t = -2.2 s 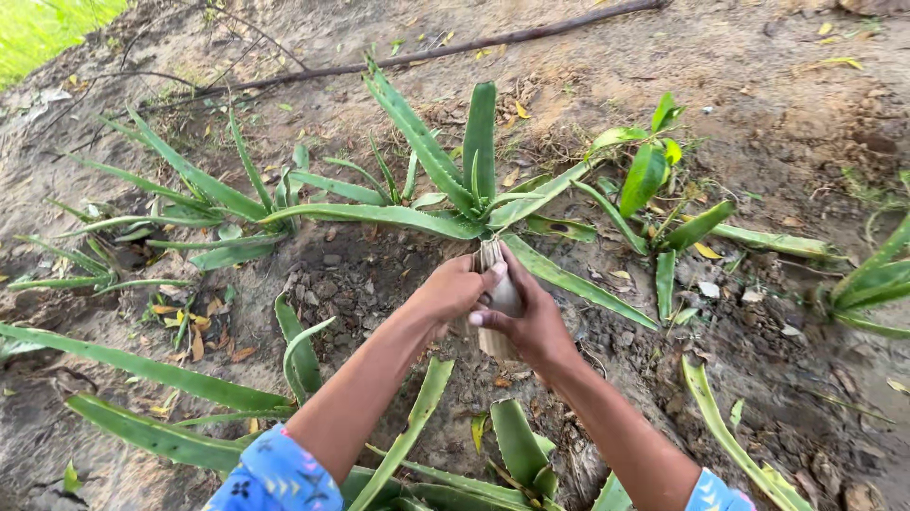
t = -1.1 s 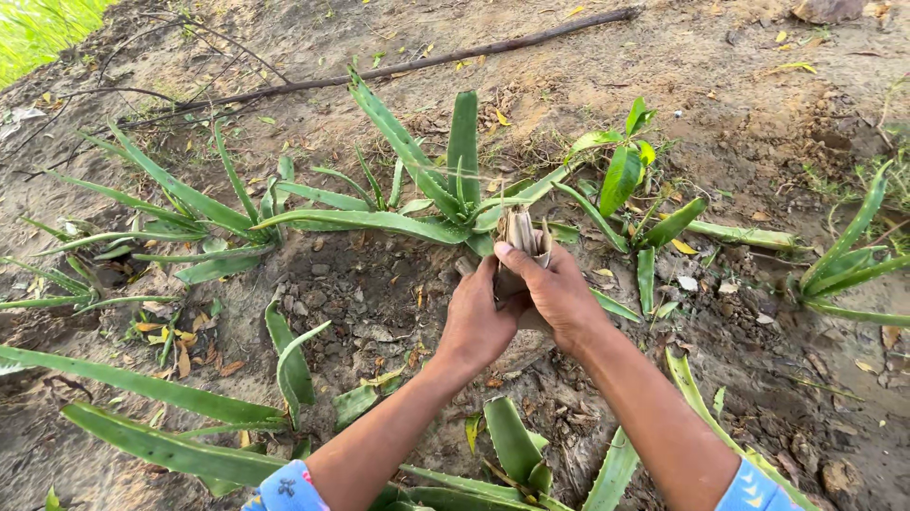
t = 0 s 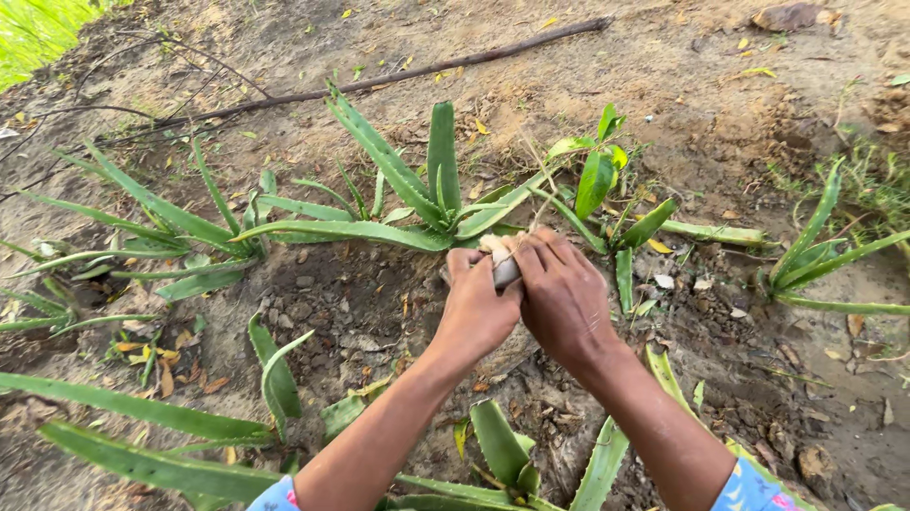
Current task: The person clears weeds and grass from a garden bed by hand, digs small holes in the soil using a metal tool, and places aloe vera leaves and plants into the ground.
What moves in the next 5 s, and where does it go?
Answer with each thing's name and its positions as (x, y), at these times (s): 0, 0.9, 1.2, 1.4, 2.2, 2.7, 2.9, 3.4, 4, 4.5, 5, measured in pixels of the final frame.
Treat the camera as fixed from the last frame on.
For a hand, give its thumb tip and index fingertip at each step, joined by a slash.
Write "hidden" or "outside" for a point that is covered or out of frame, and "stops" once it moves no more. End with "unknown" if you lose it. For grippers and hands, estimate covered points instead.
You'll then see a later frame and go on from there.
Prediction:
crumpled pale paper scrap: (499, 261) (541, 250) (545, 251) (561, 246) (668, 57) (643, 36) stops
metal digging tool with wooden handle: hidden (512, 347) (512, 347) (512, 347) (512, 347) (512, 347) (512, 347) (512, 347) (530, 311) (679, 257) (667, 245)
left hand: (517, 284)/(504, 272) (514, 284)/(518, 220) (511, 282)/(527, 199) (541, 275)/(530, 173) (683, 59)/outside (644, 297)/(629, 304) (564, 360)/(533, 352) (506, 344)/(499, 338) (461, 318)/(457, 314) (545, 270)/(530, 258) (493, 282)/(486, 241)
right hand: (524, 274)/(517, 237) (524, 252)/(541, 218) (525, 249)/(527, 232) (564, 234)/(561, 227) (771, 5)/outside (681, 277)/(667, 277) (617, 345)/(621, 350) (498, 310)/(499, 293) (504, 350)/(517, 325) (646, 282)/(672, 291) (736, 187)/(738, 202)

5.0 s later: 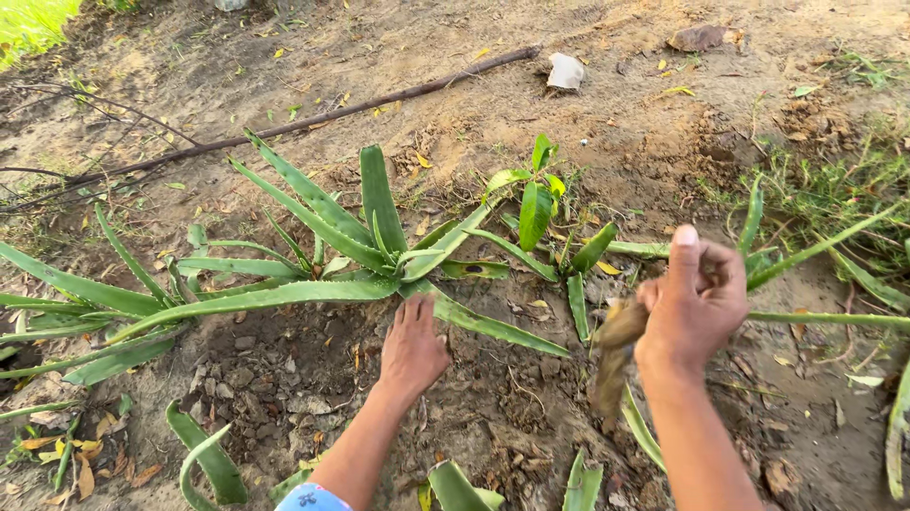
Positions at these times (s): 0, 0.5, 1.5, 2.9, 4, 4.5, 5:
metal digging tool with wooden handle: (621, 338) (566, 332) (600, 309) (515, 310) (515, 317) (515, 306) (524, 304)
left hand: (440, 338)/(429, 293) (450, 338)/(437, 279) (434, 337)/(447, 302) (500, 383)/(535, 359) (452, 338)/(441, 301) (373, 306)/(388, 260) (336, 316)/(366, 312)
right hand: (680, 235)/(684, 250) (614, 302)/(606, 297) (610, 290)/(612, 268) (582, 269)/(572, 287) (601, 276)/(588, 294) (574, 276)/(563, 292) (571, 278)/(562, 296)

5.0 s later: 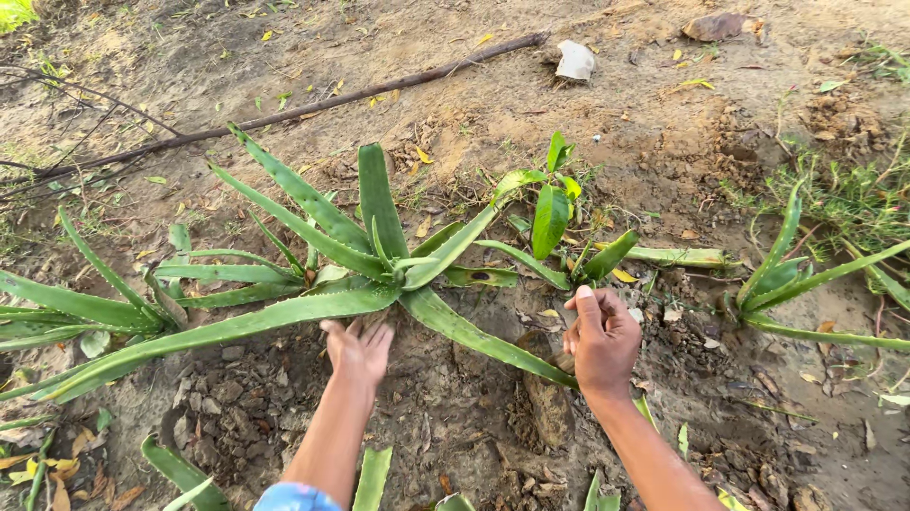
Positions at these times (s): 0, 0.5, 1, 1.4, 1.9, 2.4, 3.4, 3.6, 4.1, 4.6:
metal digging tool with wooden handle: (563, 365) (561, 365) (559, 363) (556, 365) (559, 363) (555, 364) (549, 359) (546, 359) (547, 363) (552, 374)
long curved aloe vera leaf: (227, 328) (231, 273) (246, 279) (230, 305) (291, 241) (244, 281) (224, 331) (226, 306) (245, 290) (221, 325)
left hand: (329, 324)/(360, 319) (259, 289)/(308, 281) (283, 289)/(332, 273) (324, 289)/(344, 270) (220, 228)/(280, 207) (312, 274)/(338, 254) (342, 314)/(372, 294) (324, 305)/(349, 286) (331, 296)/(354, 288) (334, 348)/(339, 338)
right hand: (583, 293)/(572, 311) (580, 291)/(568, 310) (576, 290)/(565, 309) (584, 291)/(572, 311) (575, 289)/(564, 308) (573, 293)/(563, 311) (569, 292)/(557, 311) (568, 293)/(555, 312) (561, 296)/(550, 315) (564, 303)/(552, 323)

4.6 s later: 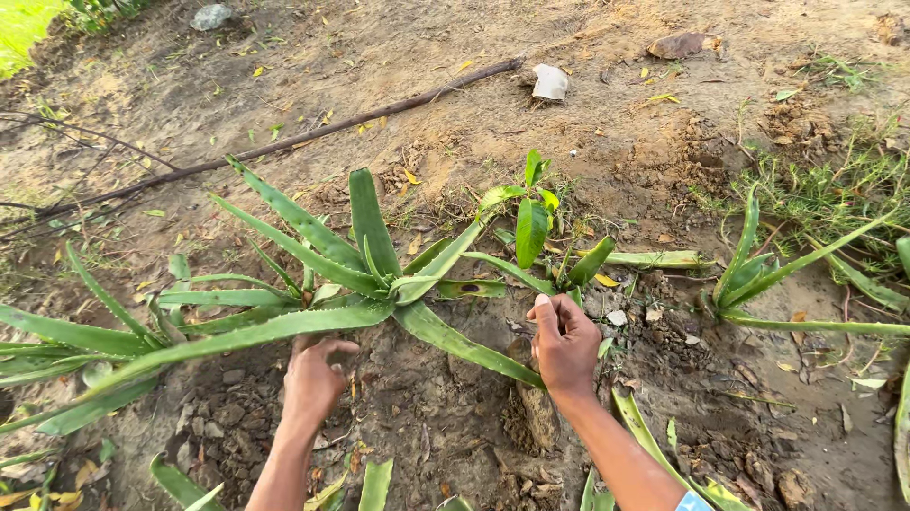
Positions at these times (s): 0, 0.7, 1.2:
long curved aloe vera leaf: (227, 341) (257, 307) (254, 335)
left hand: (333, 357)/(338, 349) (274, 300)/(247, 278) (7, 243)/(45, 209)

